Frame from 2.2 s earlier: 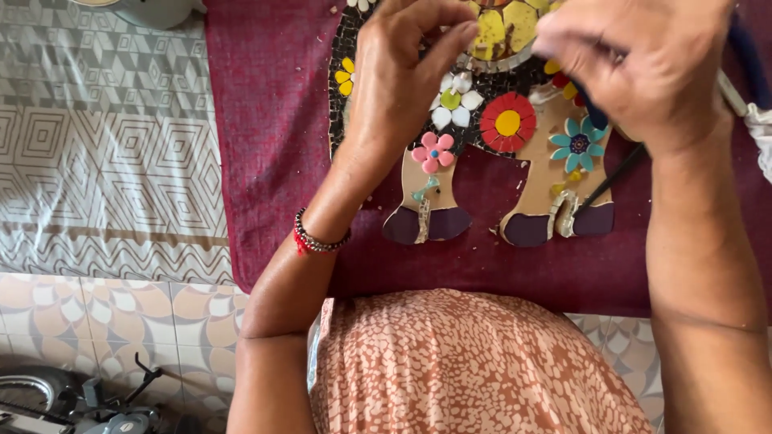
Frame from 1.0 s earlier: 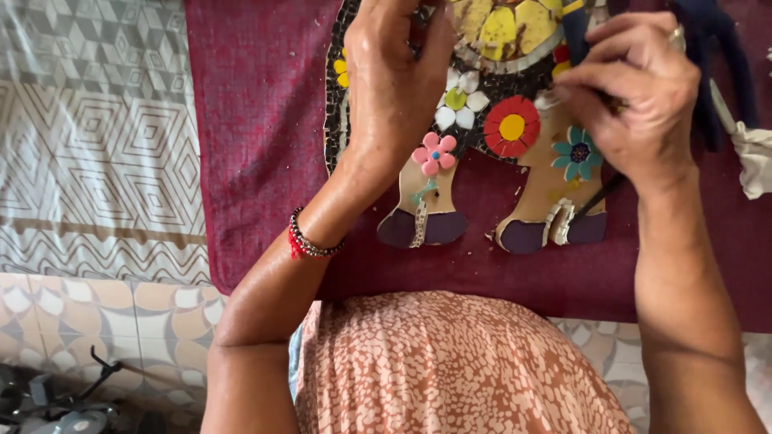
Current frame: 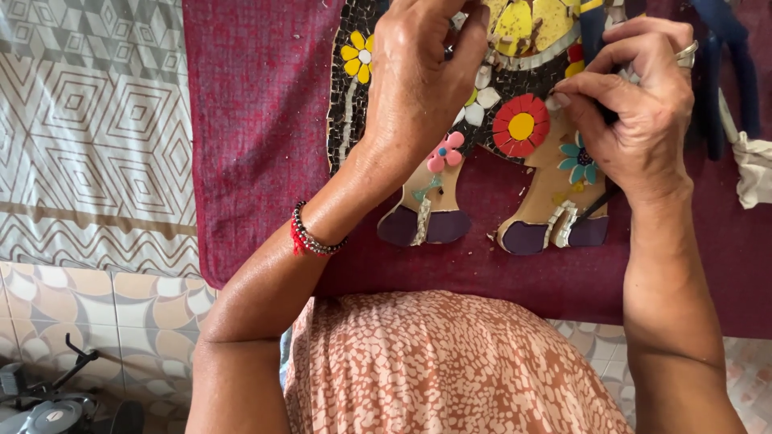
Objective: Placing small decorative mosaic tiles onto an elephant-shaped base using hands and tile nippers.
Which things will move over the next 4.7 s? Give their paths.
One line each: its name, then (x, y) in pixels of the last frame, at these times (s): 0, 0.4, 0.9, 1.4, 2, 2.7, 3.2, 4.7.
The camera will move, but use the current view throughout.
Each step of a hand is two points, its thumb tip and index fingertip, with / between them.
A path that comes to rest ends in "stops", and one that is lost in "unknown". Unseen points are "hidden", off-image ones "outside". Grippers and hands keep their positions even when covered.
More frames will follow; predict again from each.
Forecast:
left hand: (473, 16)/(469, 24) (476, 19)/(488, 10) (473, 17)/(473, 26) (475, 17)/(475, 24) (474, 16)/(492, 4) (473, 16)/(490, 5) (471, 20)/(483, 19) (476, 21)/(495, 7)
right hand: (549, 88)/(561, 84) (551, 80)/(564, 83) (546, 114)/(563, 90) (542, 85)/(558, 86) (540, 95)/(558, 83) (542, 80)/(557, 89) (550, 77)/(565, 93) (548, 101)/(569, 93)

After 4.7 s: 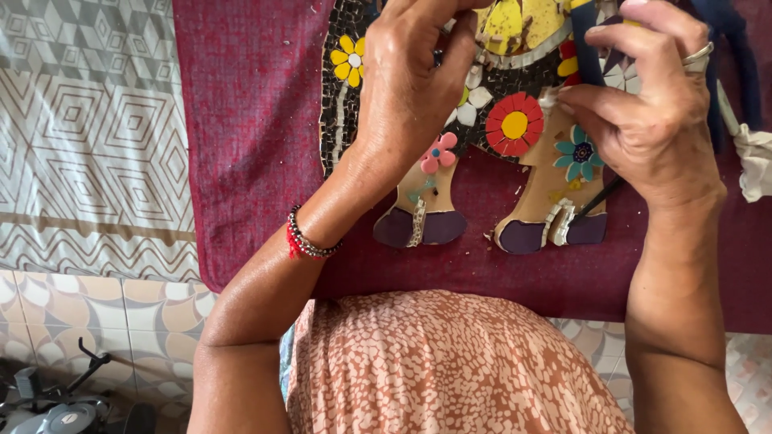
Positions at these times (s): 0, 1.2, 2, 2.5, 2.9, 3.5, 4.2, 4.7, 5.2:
left hand: (463, 22)/(482, 7) (567, 115)/(567, 99) (567, 112)/(566, 99) (550, 89)/(544, 86) (491, 17)/(512, 6) (450, 16)/outside (432, 38)/outside (514, 49)/outside (526, 55)/outside
right hand: (541, 99)/(562, 90) (588, 116)/(569, 100) (591, 104)/(618, 83) (599, 97)/(624, 53) (559, 101)/(578, 71) (572, 79)/(610, 41) (501, 26)/outside (542, 12)/outside (539, 46)/outside

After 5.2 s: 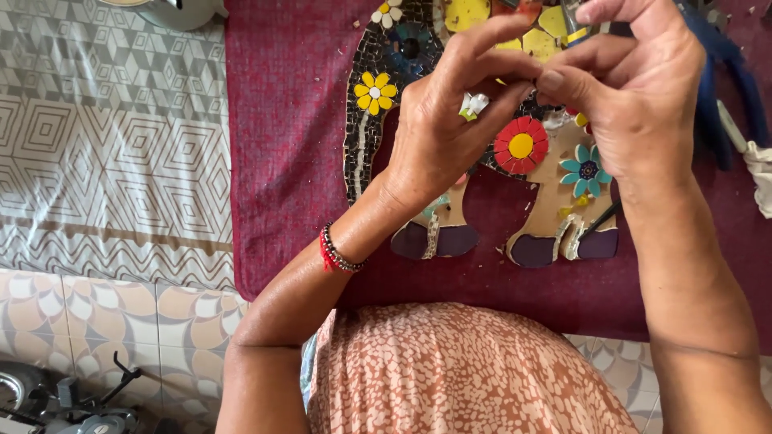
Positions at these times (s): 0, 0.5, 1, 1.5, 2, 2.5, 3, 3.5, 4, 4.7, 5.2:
small black mosaic tile: hidden (544, 90) (550, 104) (551, 103) (578, 121) (566, 119) (565, 117) (562, 113) hidden hidden hidden
left hand: (522, 83)/(520, 25) (537, 96)/(506, 27) (535, 107)/(524, 50) (540, 108)/(526, 51) (491, 66)/(486, 24) (492, 69)/(503, 22) (493, 70)/(503, 30) (491, 70)/(506, 31) (484, 71)/(508, 35) (478, 64)/(501, 30) (444, 41)/(452, 11)
right hand: (535, 75)/(586, 21) (552, 98)/(558, 85) (540, 106)/(555, 94) (551, 88)/(564, 95) (581, 115)/(591, 119) (569, 108)/(575, 124) (571, 109)/(574, 122) (565, 105)/(569, 117) (568, 128)/(566, 119) (559, 138)/(569, 125) (582, 117)/(587, 107)

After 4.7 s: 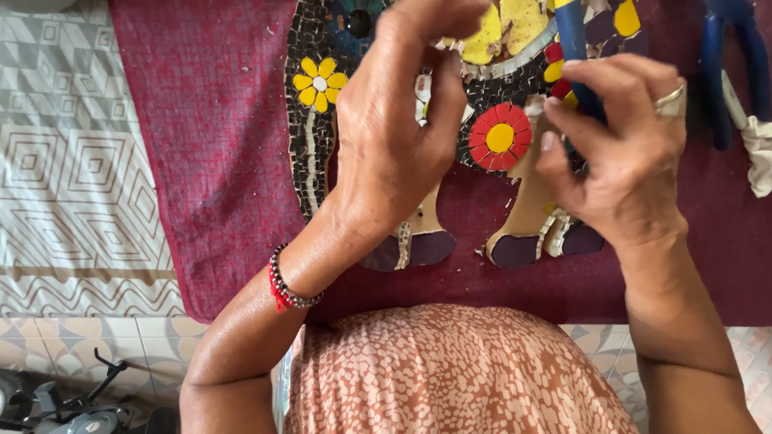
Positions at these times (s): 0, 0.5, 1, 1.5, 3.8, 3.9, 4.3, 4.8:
small black mosaic tile: hidden hidden hidden hidden hidden hidden (496, 80) (509, 61)
left hand: (444, 52)/(473, 10) (399, 21)/outside (446, 24)/(454, 0) (443, 30)/(403, 62) (395, 63)/outside (432, 62)/(459, 15) (473, 81)/(484, 81) (492, 80)/(493, 62)
right hand: (543, 129)/(553, 109) (570, 105)/(574, 89) outside (561, 33)/outside unknown

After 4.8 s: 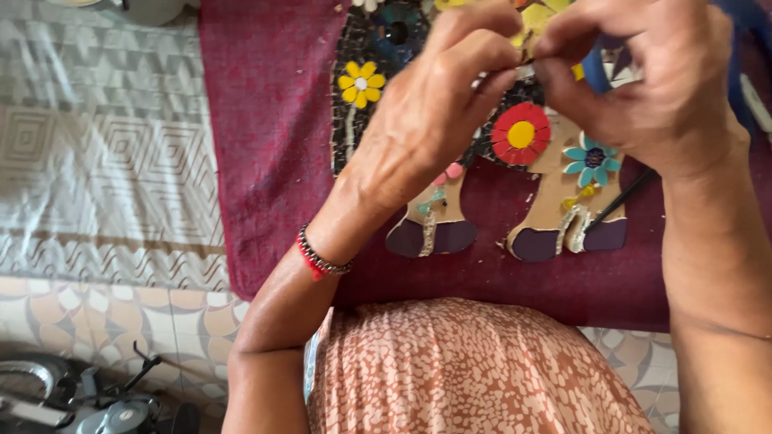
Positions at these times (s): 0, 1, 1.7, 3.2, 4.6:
small black mosaic tile: (528, 59) (553, 101) hidden hidden hidden
left hand: (512, 75)/(512, 58) (485, 57)/(513, 10) (488, 60)/(515, 13) (499, 59)/(526, 15) (473, 35)/(470, 5)
right hand: (536, 48)/(544, 42) (569, 92)/(597, 60) (572, 89)/(576, 65) (561, 88)/(582, 51) (598, 57)/(650, 5)

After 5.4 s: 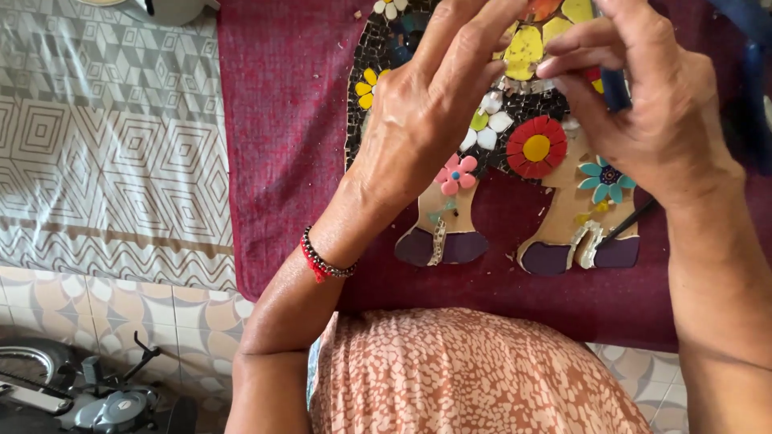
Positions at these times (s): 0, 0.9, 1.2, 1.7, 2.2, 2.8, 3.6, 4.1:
small black mosaic tile: hidden hidden hidden hidden hidden (532, 79) (532, 96) (530, 81)
left hand: (504, 63)/(516, 1) (448, 27)/(447, 17) (460, 18)/(456, 19) (496, 72)/(485, 65) (488, 76)/(484, 69) (518, 82)/(508, 27) (474, 85)/(498, 21) (399, 37)/outside
right hand: (555, 68)/outside (528, 63)/outside (566, 45)/outside (565, 48)/outside (602, 17)/outside (566, 73)/outside (544, 81)/(587, 30) (541, 75)/(576, 15)

